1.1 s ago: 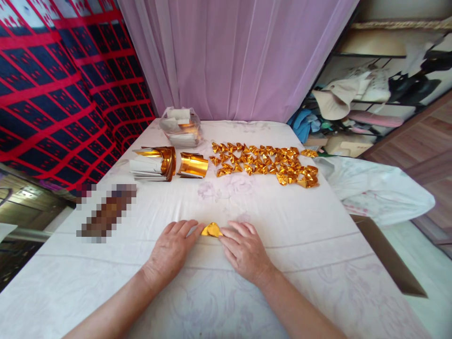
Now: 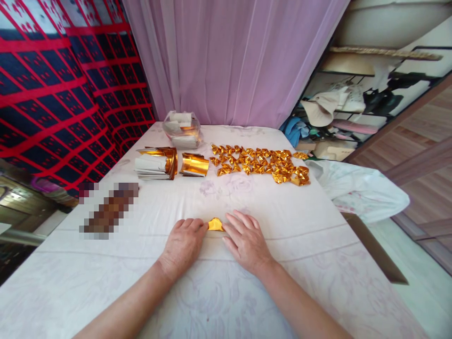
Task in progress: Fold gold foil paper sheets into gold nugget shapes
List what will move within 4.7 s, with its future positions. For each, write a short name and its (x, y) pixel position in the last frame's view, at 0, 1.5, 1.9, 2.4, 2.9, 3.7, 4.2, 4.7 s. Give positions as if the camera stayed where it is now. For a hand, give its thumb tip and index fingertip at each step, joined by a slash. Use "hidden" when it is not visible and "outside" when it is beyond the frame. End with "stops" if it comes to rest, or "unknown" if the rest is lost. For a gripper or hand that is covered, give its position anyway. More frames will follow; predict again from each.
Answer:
gold foil nugget: (215, 224) (214, 223) (215, 223) (215, 223) (220, 213) stops
left hand: (200, 234)/(209, 226) (201, 236)/(208, 227) (206, 231)/(208, 226) (206, 228)/(207, 226) (209, 214)/(212, 214) (214, 206)/(212, 210) (214, 207)/(213, 210) (214, 210)/(214, 214)
right hand: (224, 236)/(220, 226) (223, 236)/(217, 224) (226, 234)/(221, 225) (225, 227)/(223, 226) (231, 213)/(228, 218) (230, 212)/(225, 208) (232, 211)/(228, 213) (233, 212)/(231, 220)

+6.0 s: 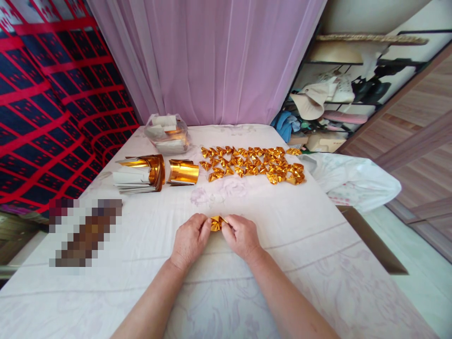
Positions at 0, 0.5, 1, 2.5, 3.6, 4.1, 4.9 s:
gold foil nugget: (216, 223) (216, 222) (215, 223) (267, 181) hidden hidden hidden
gold foil sheet with white back: (184, 171) (184, 171) (184, 171) (184, 171) (184, 171) (186, 187) (219, 197)
left hand: (208, 220)/(209, 227) (207, 219)/(209, 227) (207, 220)/(210, 225) (198, 210)/(198, 220) (174, 202)/(186, 214) (177, 203)/(181, 201) (215, 226)/(213, 206)
right hand: (226, 222)/(224, 231) (225, 222)/(224, 232) (225, 222)/(224, 233) (268, 183)/(269, 189) (196, 186)/(193, 188) (207, 197)/(202, 197) (228, 206)/(226, 208)

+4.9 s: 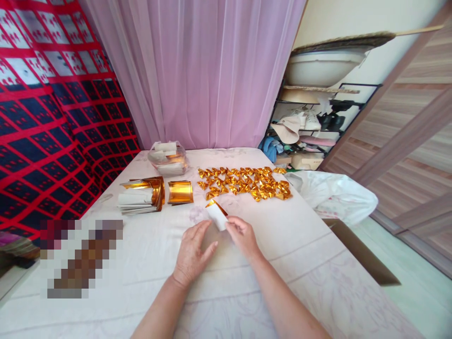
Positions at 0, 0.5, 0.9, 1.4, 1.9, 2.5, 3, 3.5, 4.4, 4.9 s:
gold foil sheet with white back: (217, 214) (212, 226) (211, 229) (206, 237) (203, 254) (204, 261) (205, 253) (207, 249) (207, 242) (208, 243)
left hand: (215, 242)/(212, 223) (199, 239)/(210, 226) (197, 238)/(208, 225) (186, 235)/(196, 223) (184, 234)/(196, 223) (203, 244)/(215, 241) (202, 245)/(200, 236) (201, 248)/(201, 243) (201, 236)/(199, 228) (202, 236)/(201, 235)
right hand: (225, 222)/(224, 225) (222, 227)/(223, 214) (215, 242)/(213, 221) (227, 239)/(214, 237) (220, 274)/(209, 274) (215, 266)/(213, 268) (212, 246)/(212, 249) (217, 240)/(215, 229) (219, 239)/(220, 243) (221, 235)/(220, 239)

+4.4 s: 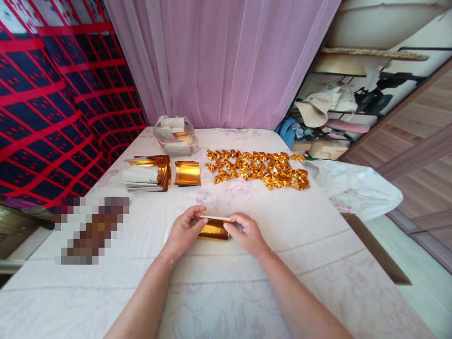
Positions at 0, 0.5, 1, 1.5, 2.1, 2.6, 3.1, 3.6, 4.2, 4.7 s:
left hand: (208, 221)/(206, 211) (209, 221)/(207, 219) (208, 220)/(207, 216) (205, 222)/(207, 223) (206, 223)/(208, 226) (206, 226)/(209, 230) (206, 226)/(208, 225) (207, 226)/(210, 227) (209, 231)/(209, 226) (208, 236)/(209, 226)
right hand: (226, 224)/(227, 229) (229, 222)/(227, 225) (230, 222)/(226, 228) (230, 223)/(225, 227) (231, 222)/(228, 224) (229, 224)/(227, 228) (231, 225)/(229, 229) (229, 224)/(225, 227) (225, 229)/(224, 226) (226, 239)/(224, 227)

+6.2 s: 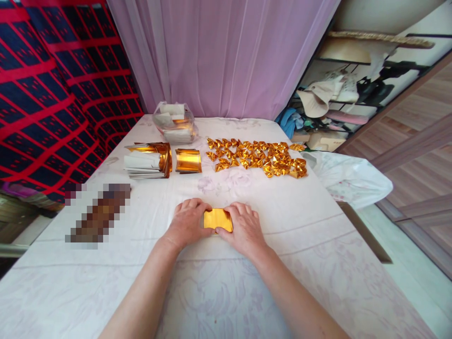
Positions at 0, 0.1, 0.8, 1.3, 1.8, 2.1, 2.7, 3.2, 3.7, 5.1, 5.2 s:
left hand: (212, 231)/(211, 212) (211, 230)/(211, 212) (219, 229)/(212, 212) (207, 233)/(211, 211) (205, 233)/(211, 211) (205, 232)/(211, 210) (210, 234)/(214, 229) (210, 229)/(209, 232) (212, 223)/(211, 220) stops
right hand: (218, 228)/(224, 214) (218, 229)/(224, 213) (235, 232)/(225, 213) (234, 231)/(225, 214) (230, 229)/(226, 211) (223, 261)/(217, 233) (231, 249)/(226, 235) (227, 232)/(226, 230) (220, 219)/(215, 212) (226, 224)/(230, 224) (224, 224)/(229, 224)

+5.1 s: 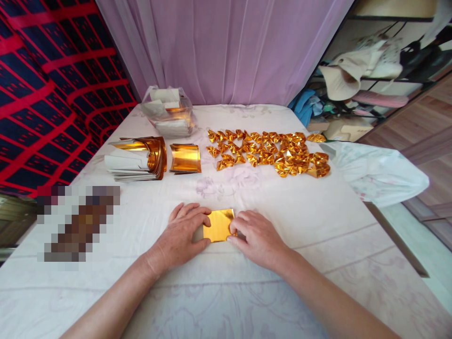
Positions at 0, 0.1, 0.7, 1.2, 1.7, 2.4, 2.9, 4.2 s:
left hand: (206, 239)/(208, 228) (212, 238)/(208, 228) (207, 239)/(210, 228) (202, 240)/(210, 228) (203, 240)/(209, 230) (201, 239)/(209, 232) (216, 259)/(221, 245) (210, 238)/(212, 222)
right hand: (229, 235)/(233, 236) (226, 235)/(233, 236) (234, 238)/(241, 235) (227, 231)/(221, 216) (229, 253)/(221, 222) (238, 270)/(225, 237) (235, 270)/(224, 236) (236, 267)/(226, 236)

